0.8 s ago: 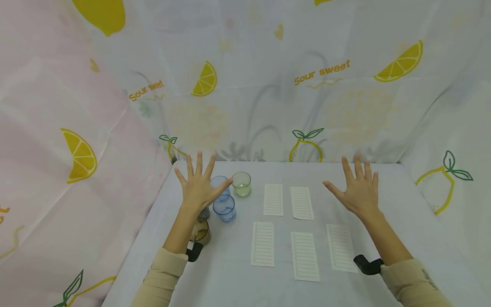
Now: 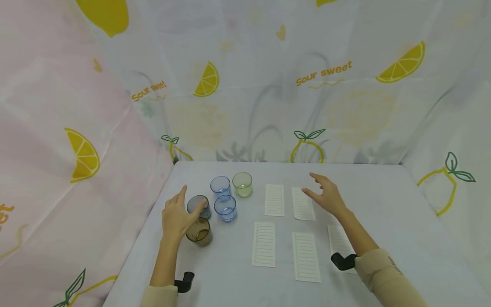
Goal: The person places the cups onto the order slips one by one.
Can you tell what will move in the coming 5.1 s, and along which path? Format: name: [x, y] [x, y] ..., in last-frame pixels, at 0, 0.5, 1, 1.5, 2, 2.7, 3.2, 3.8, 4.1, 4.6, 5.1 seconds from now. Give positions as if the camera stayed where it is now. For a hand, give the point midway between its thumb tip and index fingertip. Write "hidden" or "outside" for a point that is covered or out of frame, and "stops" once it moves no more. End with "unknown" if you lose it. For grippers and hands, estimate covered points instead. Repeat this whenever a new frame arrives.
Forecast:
amber glass cup: [200, 233] [200, 233] [200, 233] [199, 232] [199, 231] [199, 232] [195, 223] [201, 204] [208, 197] [221, 189] [230, 185]
left hand: [190, 194] [176, 216] [180, 229] [190, 231] [194, 234] [193, 234] [190, 225] [197, 206] [203, 199] [216, 191] [226, 187]
right hand: [304, 183] [289, 192] [278, 203] [276, 212] stops

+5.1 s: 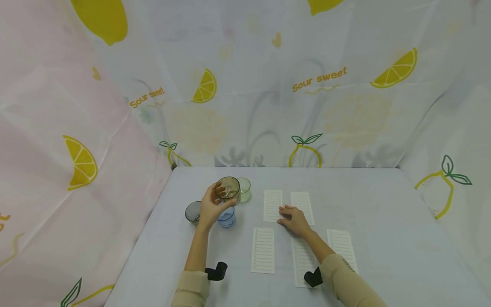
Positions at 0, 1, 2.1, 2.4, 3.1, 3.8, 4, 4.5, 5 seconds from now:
amber glass cup: [228, 190] [248, 186] [261, 182] [264, 183] [271, 186] [272, 192] [273, 193] stops
left hand: [224, 192] [243, 186] [257, 182] [261, 183] [268, 186] [269, 192] [269, 193] [270, 195] [265, 193]

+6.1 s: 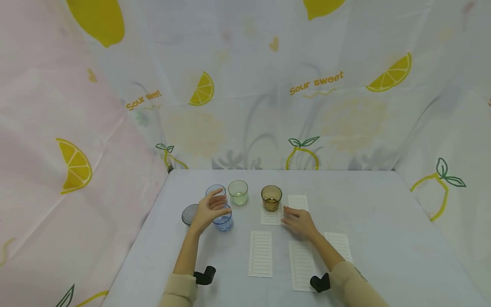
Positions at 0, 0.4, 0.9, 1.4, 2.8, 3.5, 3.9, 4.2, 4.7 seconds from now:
gray glass cup: [189, 215] [189, 215] [189, 215] [189, 215] [195, 220] [195, 217] [194, 211] [196, 206] [206, 197]
left hand: [222, 200] [209, 203] [200, 208] [187, 209] [186, 220] [186, 216] [184, 210] [186, 204] [195, 196]
right hand: [279, 215] [300, 211] [308, 216] [306, 219] stops

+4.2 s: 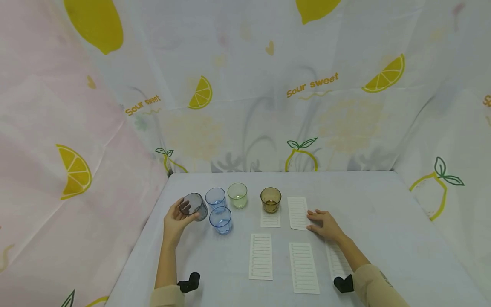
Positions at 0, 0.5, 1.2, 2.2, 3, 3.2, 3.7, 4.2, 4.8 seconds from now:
gray glass cup: [194, 207] [203, 198] [221, 190] [241, 184] [260, 182] [265, 181] [278, 183] [288, 186] [296, 188]
left hand: [185, 207] [194, 198] [212, 190] [233, 183] [253, 181] [258, 180] [272, 181] [283, 183] [290, 186]

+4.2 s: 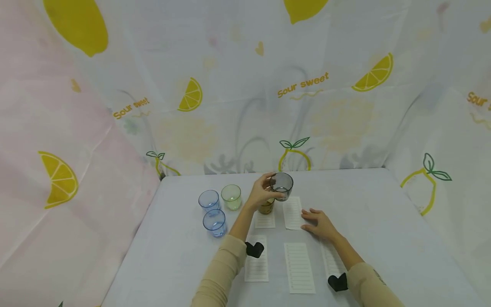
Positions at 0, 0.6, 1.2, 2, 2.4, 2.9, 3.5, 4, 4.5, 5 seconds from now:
gray glass cup: [282, 186] [290, 188] [291, 192] [292, 196] stops
left hand: [276, 184] [284, 186] [286, 190] [289, 195] [289, 196] [290, 199] [289, 198] [289, 196] [285, 201] [269, 210]

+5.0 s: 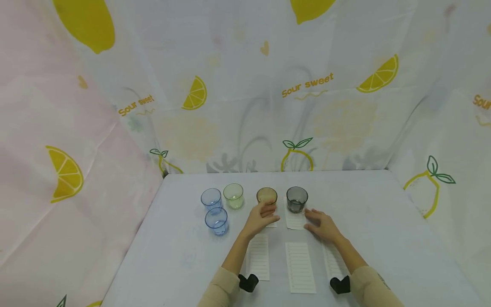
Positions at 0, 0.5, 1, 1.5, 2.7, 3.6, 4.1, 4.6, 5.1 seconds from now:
left hand: [271, 209] [232, 213] [196, 220] [187, 228] [202, 227] [208, 221] stops
right hand: [302, 220] [305, 222] [293, 233] [272, 248] [251, 268] [261, 265] [253, 268] stops

